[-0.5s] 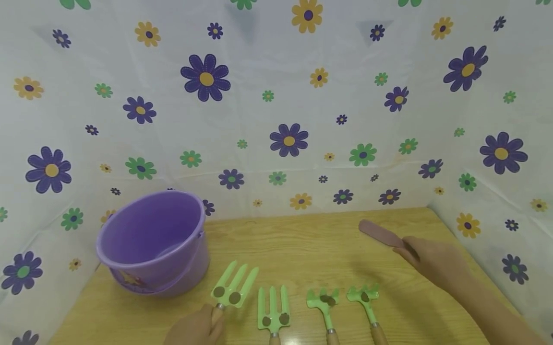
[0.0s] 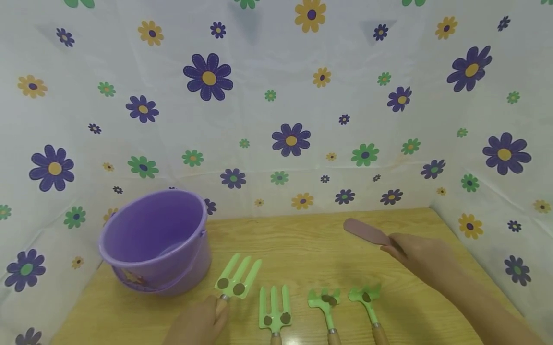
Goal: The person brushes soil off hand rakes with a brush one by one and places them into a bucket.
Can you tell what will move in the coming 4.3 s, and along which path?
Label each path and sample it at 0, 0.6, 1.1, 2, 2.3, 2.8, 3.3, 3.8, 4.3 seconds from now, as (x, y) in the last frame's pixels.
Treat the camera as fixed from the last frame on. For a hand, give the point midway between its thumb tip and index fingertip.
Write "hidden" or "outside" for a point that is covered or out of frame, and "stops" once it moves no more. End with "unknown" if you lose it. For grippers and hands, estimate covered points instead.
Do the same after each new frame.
mauve cleaning brush: (378, 237) (360, 246) (343, 258) (308, 272) (303, 275) (296, 279) (299, 275) (312, 262) (318, 250)
green three-pronged hand rake with wooden handle: (228, 292) (243, 291) (257, 289) (276, 285) stops
left hand: (219, 303) (232, 301) (246, 300) (262, 299) (264, 298) (262, 299) (264, 301) (262, 302) (260, 302)
right hand: (374, 245) (359, 253) (343, 263) (310, 276) (304, 277) (298, 280) (301, 275) (309, 261) (316, 252)

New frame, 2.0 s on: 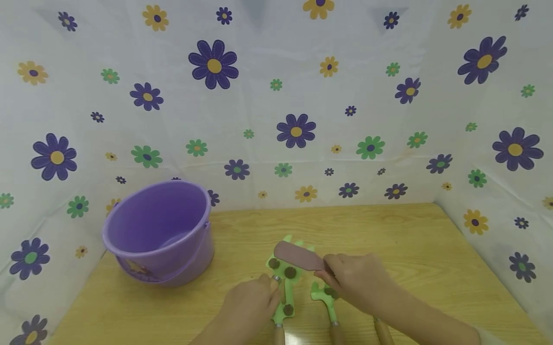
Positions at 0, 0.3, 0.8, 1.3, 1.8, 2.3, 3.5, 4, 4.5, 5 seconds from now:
mauve cleaning brush: (311, 262) (305, 264) (299, 269) (301, 265) (314, 252) (321, 241) (311, 254) (306, 267) (303, 271) (306, 263)
right hand: (313, 266) (307, 267) (301, 270) (303, 265) (312, 252) (319, 243) (309, 258) (306, 269) (303, 274) (307, 266)

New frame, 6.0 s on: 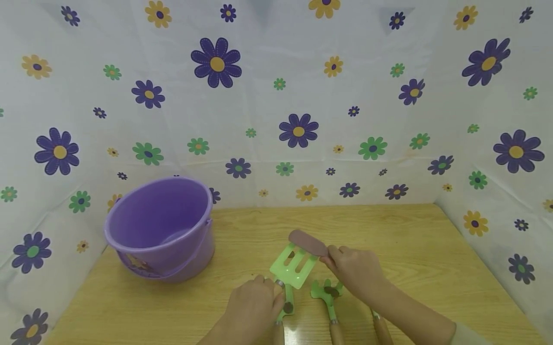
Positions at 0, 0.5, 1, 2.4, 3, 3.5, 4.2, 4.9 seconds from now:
mauve cleaning brush: (319, 249) (324, 243) (322, 244) (303, 271) (306, 267) (309, 262) (318, 254) (326, 249)
right hand: (313, 249) (320, 247) (319, 249) (300, 272) (304, 268) (307, 264) (315, 257) (323, 252)

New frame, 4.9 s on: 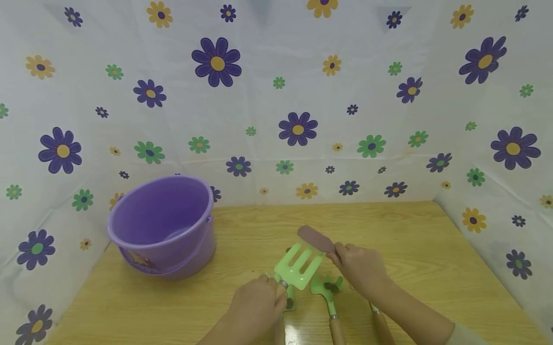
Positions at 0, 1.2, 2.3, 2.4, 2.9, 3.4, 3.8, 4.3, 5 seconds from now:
mauve cleaning brush: (326, 245) (311, 255) (302, 270) (303, 270) (308, 262) (313, 256) (316, 252) (318, 248) (328, 235)
right hand: (322, 249) (308, 256) (301, 274) (302, 273) (303, 262) (308, 256) (309, 251) (314, 250) (322, 239)

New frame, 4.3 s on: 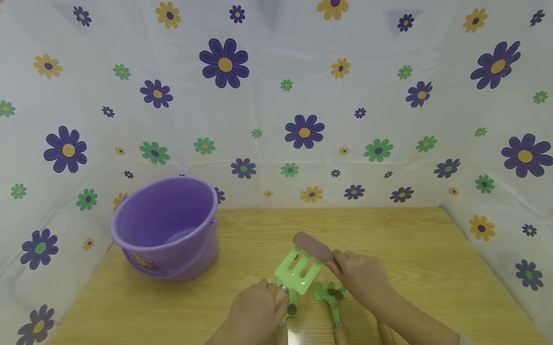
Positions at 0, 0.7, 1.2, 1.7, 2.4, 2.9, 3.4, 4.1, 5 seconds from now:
mauve cleaning brush: (323, 253) (334, 241) (334, 239) (324, 253) (310, 272) (311, 268) (315, 261) (323, 247) (330, 242)
green three-pronged hand rake with wooden handle: (287, 285) (289, 296) (294, 295) (293, 277) (290, 274) (288, 277) (285, 281) stops
left hand: (270, 294) (280, 304) (286, 301) (283, 280) (280, 278) (277, 281) (274, 285) stops
right hand: (319, 255) (328, 245) (327, 244) (319, 256) (306, 271) (307, 270) (311, 263) (319, 251) (324, 248)

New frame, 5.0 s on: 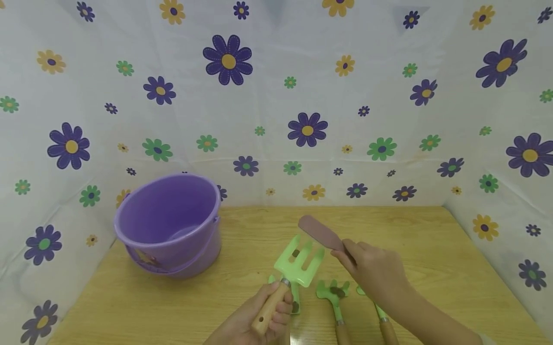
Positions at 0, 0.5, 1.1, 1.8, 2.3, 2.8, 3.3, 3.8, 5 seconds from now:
mauve cleaning brush: (333, 241) (316, 265) (309, 271) (317, 259) (322, 251) (330, 243) (336, 237) (321, 257) (321, 267)
right hand: (327, 247) (313, 267) (305, 273) (313, 262) (321, 255) (328, 249) (333, 245) (322, 265) (319, 273)

